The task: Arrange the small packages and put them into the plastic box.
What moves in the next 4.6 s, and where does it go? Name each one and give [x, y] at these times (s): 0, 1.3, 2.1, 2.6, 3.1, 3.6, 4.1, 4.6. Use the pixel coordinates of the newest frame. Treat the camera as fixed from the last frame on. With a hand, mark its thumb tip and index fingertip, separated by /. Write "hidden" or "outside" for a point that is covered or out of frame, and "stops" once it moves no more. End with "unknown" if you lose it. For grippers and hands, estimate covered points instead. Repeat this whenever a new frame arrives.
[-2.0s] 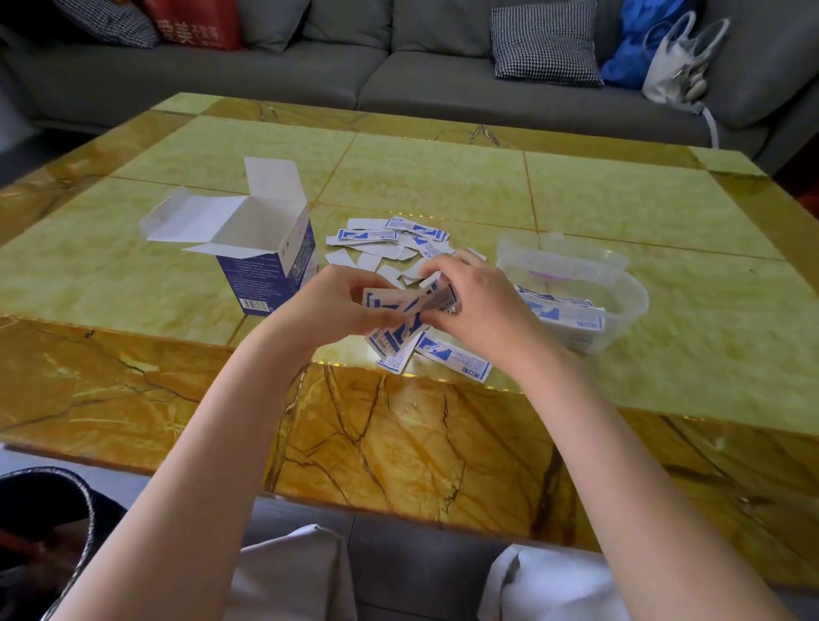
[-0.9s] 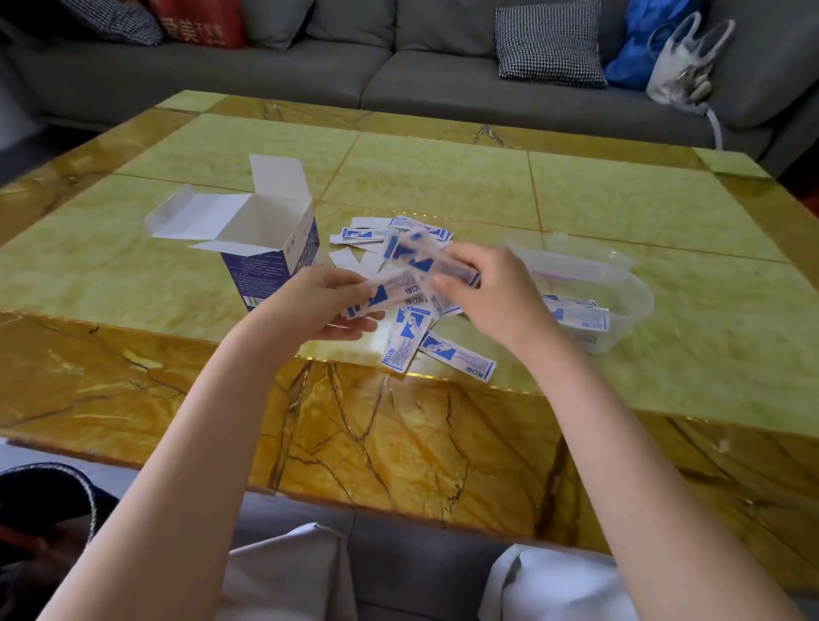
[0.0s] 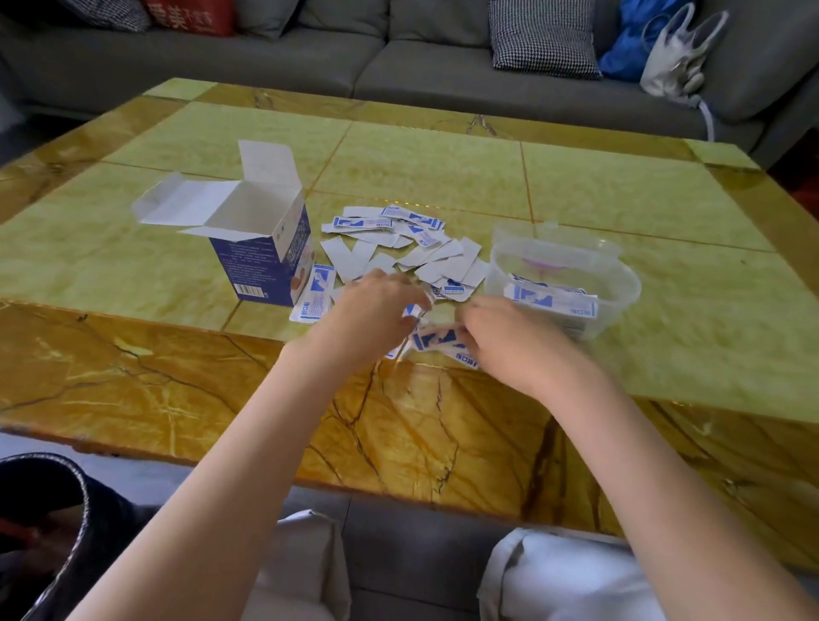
bunch of blue and white bandage packets: [429, 333] [466, 359] [477, 349] [547, 251] [549, 277] [547, 286] stops
left hand: [415, 310]/[434, 296] [454, 367]/[458, 344] [443, 324]/[451, 315] [500, 233]/[499, 237] [515, 249]/[521, 249] [503, 269]/[511, 269] [511, 252]/[516, 265] [519, 237]/[523, 252]
right hand: [458, 324]/[451, 323] [479, 376]/[492, 353] [524, 346]/[495, 341] [600, 243]/[603, 236] [613, 267]/[589, 267] [620, 267]/[591, 265] [598, 268]/[585, 269] [609, 253]/[601, 269]

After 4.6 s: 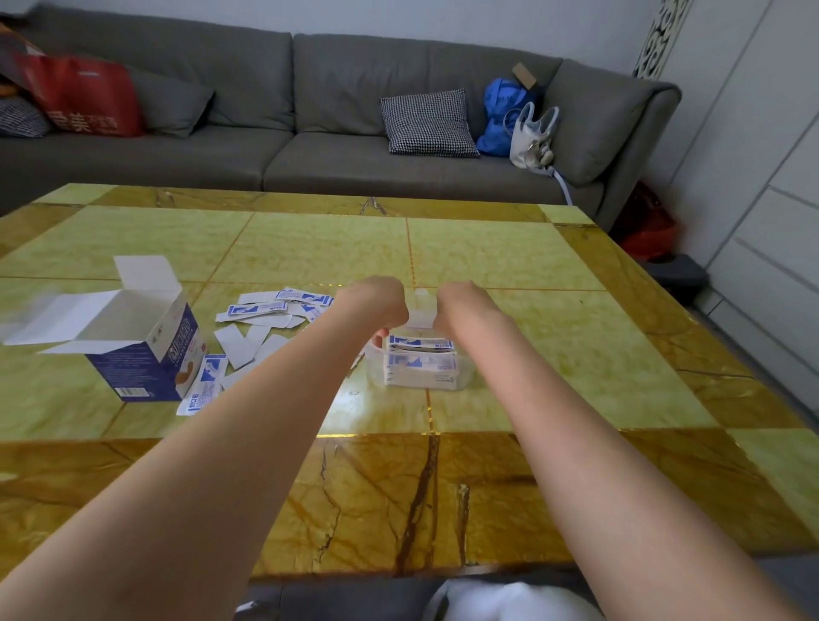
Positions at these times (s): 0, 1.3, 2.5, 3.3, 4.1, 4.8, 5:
bunch of blue and white bandage packets: hidden [258, 389] [260, 371] [261, 369] [276, 394] [293, 405] [284, 419]
left hand: [383, 310]/[385, 324] [257, 382]/[255, 385] [268, 364]/[261, 361] [265, 363]/[265, 363] [255, 405]/[265, 382] [265, 406]/[261, 397] [254, 389]/[263, 381]
right hand: [453, 316]/[450, 329] [288, 370]/[290, 363] [296, 341]/[300, 344] [270, 367]/[268, 354] [307, 370]/[302, 372] [286, 391]/[290, 401] [267, 408]/[275, 406]

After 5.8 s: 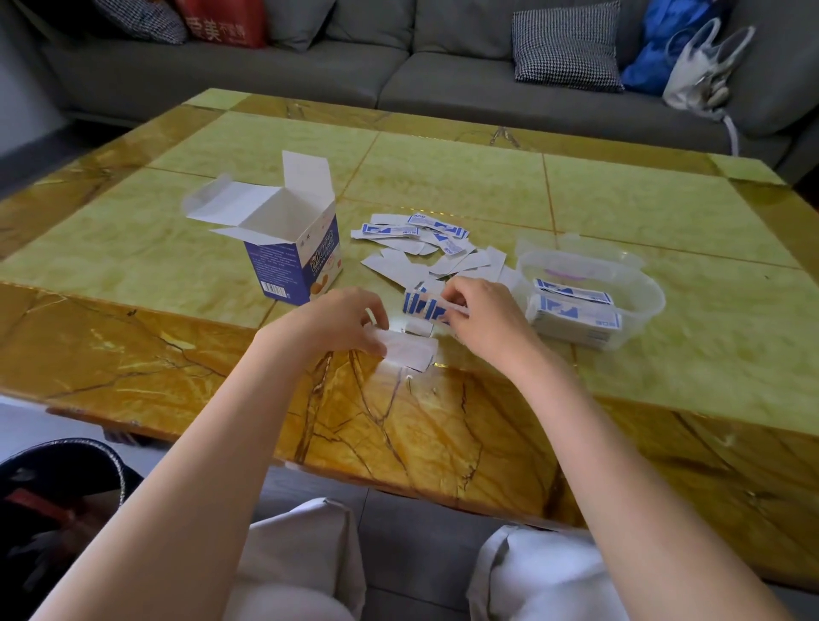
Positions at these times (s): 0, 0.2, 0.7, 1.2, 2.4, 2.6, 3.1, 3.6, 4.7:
bunch of blue and white bandage packets: [433, 306] [437, 297] [425, 309] [427, 307] [441, 334] [442, 328] [439, 327] [441, 328] [582, 286]
left hand: [390, 348]/[392, 325] [379, 315]/[372, 309] [403, 320]/[405, 291] [407, 315]/[406, 298] [415, 341]/[420, 321] [413, 325]/[416, 311] [404, 308]/[406, 302] [412, 314]/[413, 309] [541, 253]/[544, 261]
right hand: [447, 303]/[439, 296] [453, 294]/[446, 293] [437, 290]/[432, 288] [443, 294]/[432, 276] [453, 335]/[456, 328] [464, 323]/[454, 321] [463, 326]/[452, 318] [459, 326]/[453, 322] [616, 256]/[608, 281]

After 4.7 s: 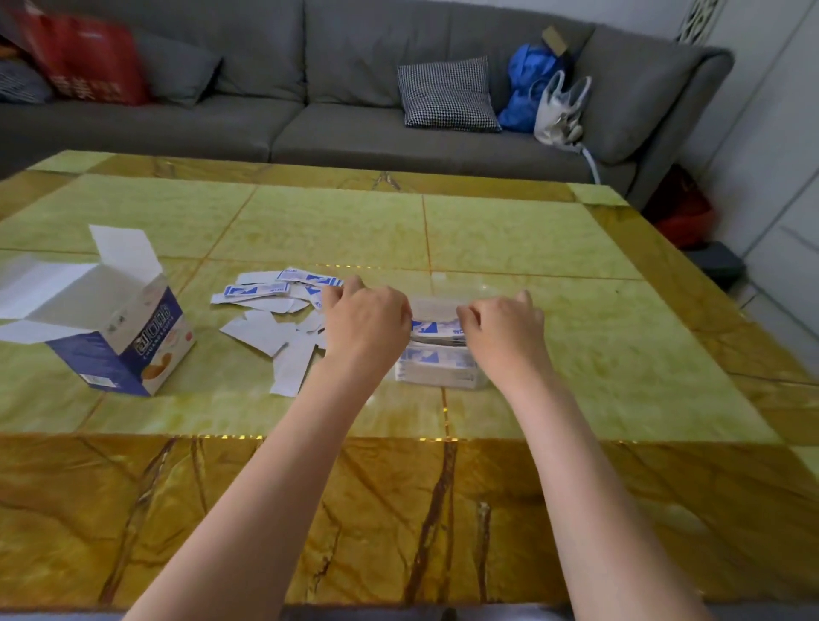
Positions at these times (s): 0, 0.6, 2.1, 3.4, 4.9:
bunch of blue and white bandage packets: hidden hidden [288, 368] [254, 342] [312, 387]
left hand: [397, 301]/[405, 307] [399, 310]/[406, 318] [266, 368]/[278, 356] [248, 333]/[252, 335] [295, 394]/[300, 378]
right hand: [464, 297]/[467, 320] [468, 301]/[466, 321] [300, 372]/[302, 375] [279, 330]/[295, 316] [326, 374]/[313, 375]

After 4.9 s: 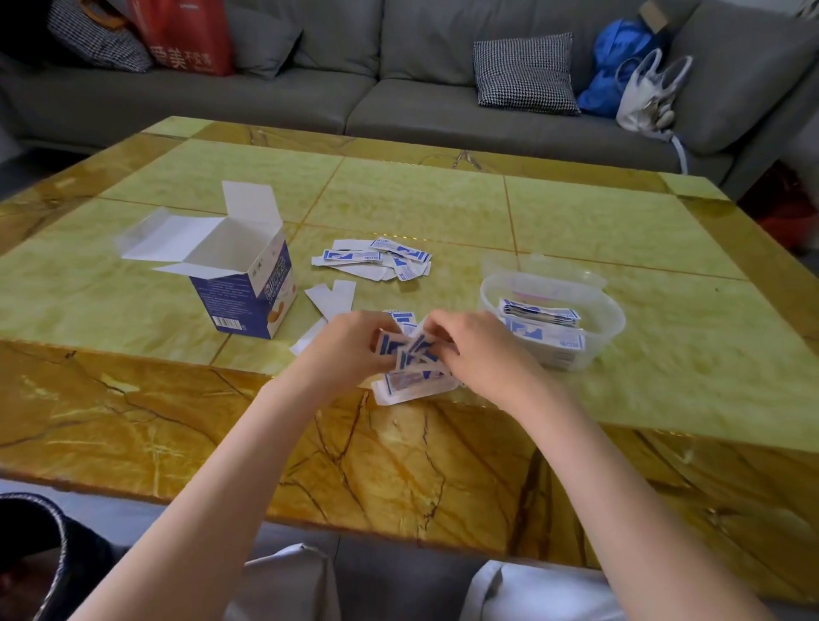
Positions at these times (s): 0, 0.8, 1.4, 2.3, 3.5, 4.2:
bunch of blue and white bandage packets: [415, 350] [430, 327] [431, 323] [436, 372] [560, 284] [551, 320]
left hand: [398, 354]/[401, 341] [405, 354]/[396, 344] [418, 328]/[418, 332] [412, 362]/[413, 354] [508, 269]/[505, 262] [505, 279]/[493, 297]
right hand: [431, 338]/[418, 338] [436, 309]/[436, 318] [431, 304]/[422, 307] [455, 369]/[453, 373] [601, 269]/[594, 261] [595, 305]/[575, 308]

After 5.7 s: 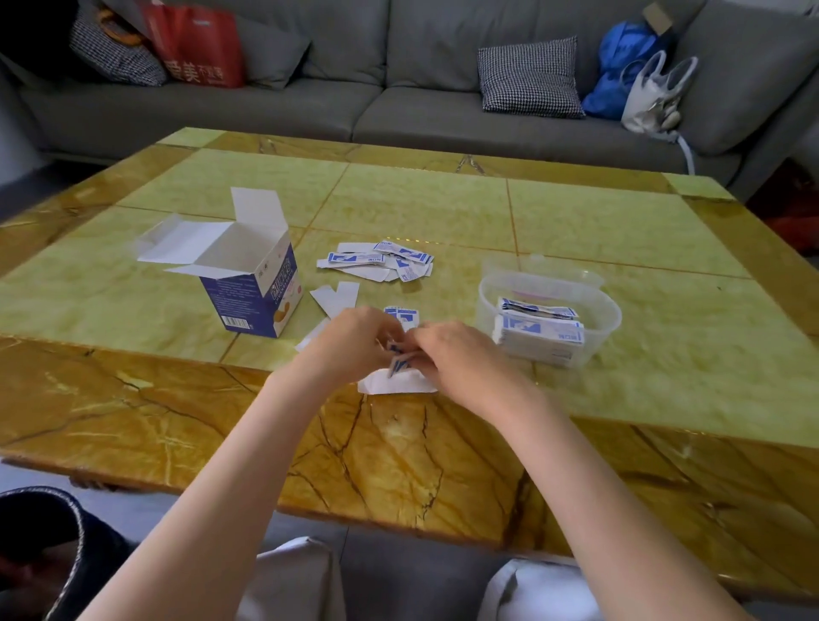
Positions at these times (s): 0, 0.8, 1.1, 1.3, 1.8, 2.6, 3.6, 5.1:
bunch of blue and white bandage packets: [404, 355] [445, 379] [439, 376] [419, 378] [392, 357] [456, 340] [395, 299] [418, 355]
left hand: [395, 348]/[402, 343] [408, 346]/[409, 324] [415, 317]/[415, 322] [409, 300]/[412, 308] [388, 351]/[381, 332] [396, 393]/[386, 385] [367, 314]/[375, 315] [401, 335]/[409, 316]
right hand: [415, 349]/[404, 353] [453, 369]/[440, 368] [442, 369]/[428, 365] [418, 368]/[413, 365] [392, 363]/[394, 361] [449, 327]/[440, 326] [394, 284]/[394, 298] [438, 341]/[428, 334]

